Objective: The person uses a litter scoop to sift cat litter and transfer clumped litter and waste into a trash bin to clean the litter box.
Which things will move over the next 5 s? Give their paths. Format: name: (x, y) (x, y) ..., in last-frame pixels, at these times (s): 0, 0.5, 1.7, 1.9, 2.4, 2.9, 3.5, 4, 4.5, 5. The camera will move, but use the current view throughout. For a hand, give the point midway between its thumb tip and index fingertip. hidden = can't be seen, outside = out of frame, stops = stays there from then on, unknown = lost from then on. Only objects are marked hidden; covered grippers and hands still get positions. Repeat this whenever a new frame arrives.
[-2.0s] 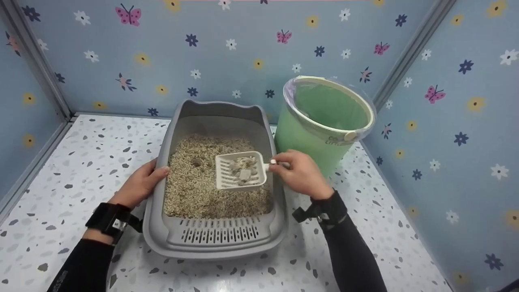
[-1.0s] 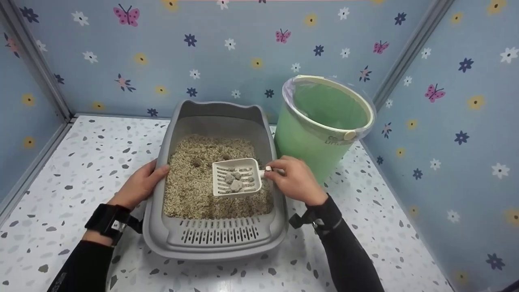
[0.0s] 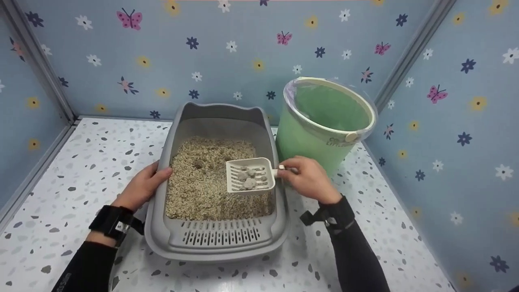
white slotted litter scoop: (257, 174) (257, 169) (299, 104) (315, 94) (329, 95) (334, 101) (333, 100) (336, 90) (278, 113) (249, 136)
right hand: (266, 168) (271, 164) (316, 110) (330, 103) (339, 106) (346, 110) (354, 112) (350, 104) (297, 119) (262, 124)

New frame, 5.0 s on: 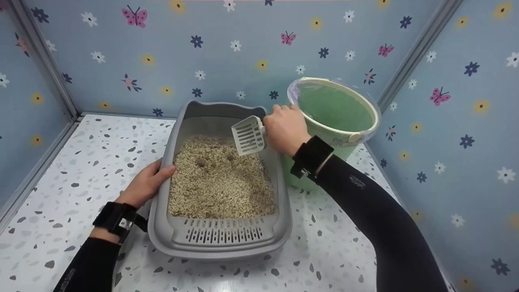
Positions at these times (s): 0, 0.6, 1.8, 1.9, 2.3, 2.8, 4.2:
white slotted litter scoop: (252, 135) (249, 154) hidden hidden (201, 153) (215, 155) (229, 156)
right hand: (266, 124) (253, 124) (224, 119) (218, 120) (202, 133) (213, 132) (238, 139)

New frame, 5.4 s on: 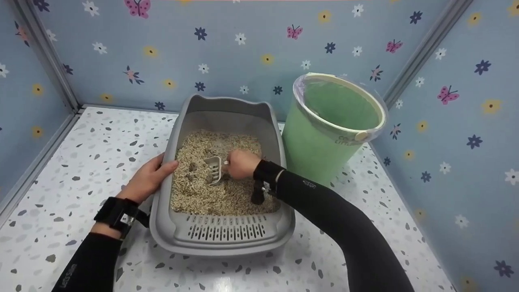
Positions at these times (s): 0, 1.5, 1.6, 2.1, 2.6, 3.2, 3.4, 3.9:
white slotted litter scoop: (214, 169) (204, 169) (204, 168) (208, 156) (213, 147) (218, 146) (224, 148) (251, 155)
right hand: (222, 165) (219, 164) (219, 163) (223, 156) (230, 147) (238, 147) (244, 148) (267, 155)

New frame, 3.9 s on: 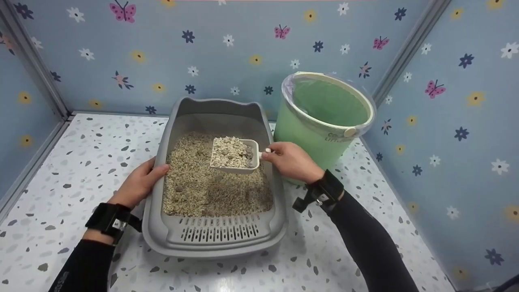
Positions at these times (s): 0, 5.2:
white slotted litter scoop: (242, 155) (235, 169)

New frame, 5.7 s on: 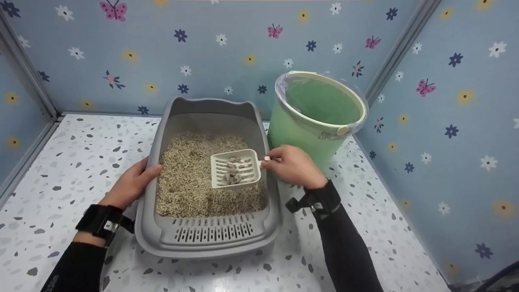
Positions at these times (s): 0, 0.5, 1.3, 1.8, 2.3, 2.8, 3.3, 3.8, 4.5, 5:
white slotted litter scoop: (242, 168) (230, 174) (241, 166) (247, 147) (261, 120) (308, 81) (324, 93) (324, 98) (327, 92) (307, 84)
right hand: (254, 162) (249, 164) (253, 160) (267, 147) (285, 123) (323, 89) (335, 98) (341, 100) (349, 100) (324, 99)

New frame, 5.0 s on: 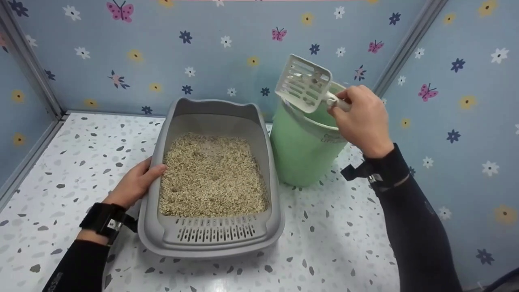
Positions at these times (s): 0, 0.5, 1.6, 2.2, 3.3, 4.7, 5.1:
white slotted litter scoop: (311, 88) (248, 122) (217, 169) (219, 175) stops
gray plastic litter box: (212, 177) (212, 177) (212, 177) (212, 177) (211, 177) (190, 176) (188, 176)
left hand: (157, 154) (156, 154) (157, 155) (157, 156) (153, 178) (111, 187) (104, 176)
right hand: (327, 102) (267, 132) (230, 175) (244, 154) (268, 173) (256, 165) (254, 170)

